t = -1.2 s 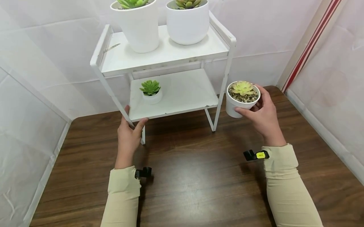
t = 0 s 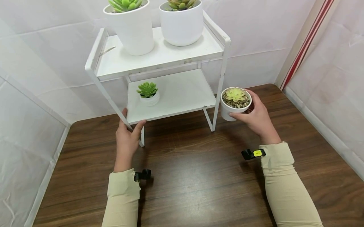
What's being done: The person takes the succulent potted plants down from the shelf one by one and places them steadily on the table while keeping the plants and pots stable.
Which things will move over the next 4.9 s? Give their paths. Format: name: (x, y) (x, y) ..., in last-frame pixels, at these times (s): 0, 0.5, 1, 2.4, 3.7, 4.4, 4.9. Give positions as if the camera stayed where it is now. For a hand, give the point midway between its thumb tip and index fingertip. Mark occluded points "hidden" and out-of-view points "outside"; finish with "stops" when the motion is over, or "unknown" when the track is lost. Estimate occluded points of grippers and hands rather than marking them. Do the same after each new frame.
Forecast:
pale yellow-green succulent in white pot with pebbles: (235, 104) (233, 106) (232, 109) (229, 113) stops
right hand: (235, 102) (234, 104) (233, 106) (230, 111) (229, 111) (232, 107) (233, 103)

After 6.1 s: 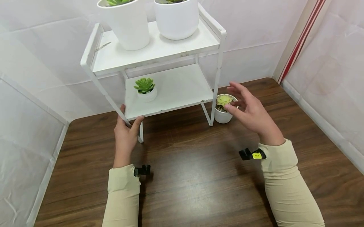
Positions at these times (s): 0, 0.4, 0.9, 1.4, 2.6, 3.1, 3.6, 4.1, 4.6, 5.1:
right hand: (227, 95) (222, 97) (219, 98) (214, 100) (196, 98) (189, 95) (184, 95) (178, 94) (172, 92) (168, 91)

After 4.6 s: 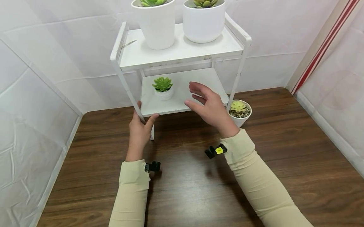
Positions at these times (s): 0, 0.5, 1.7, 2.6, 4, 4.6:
right hand: (189, 93) (186, 92) (177, 90) (172, 90) (166, 90) (165, 91)

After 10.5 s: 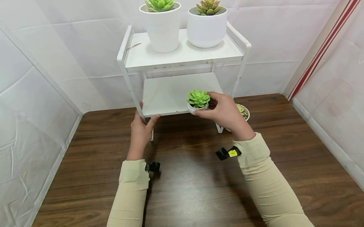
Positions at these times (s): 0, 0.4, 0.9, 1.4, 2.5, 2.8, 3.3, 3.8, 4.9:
small bright green succulent in little white pot: (198, 102) (202, 104) (205, 108) (208, 111) (218, 117) (219, 119) (222, 121) (225, 124) (232, 129)
right hand: (198, 106) (202, 107) (205, 111) (208, 113) (217, 120) (218, 121) (221, 123) (224, 125) (231, 132)

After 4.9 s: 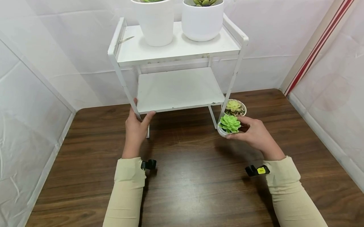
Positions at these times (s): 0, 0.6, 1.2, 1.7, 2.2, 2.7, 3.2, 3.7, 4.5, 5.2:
small bright green succulent in little white pot: (229, 125) (232, 129) (236, 131) (238, 132) stops
right hand: (228, 129) (230, 130) (234, 132) (235, 133) (237, 133) (237, 135) (238, 134) (238, 134) (241, 133) (247, 123)

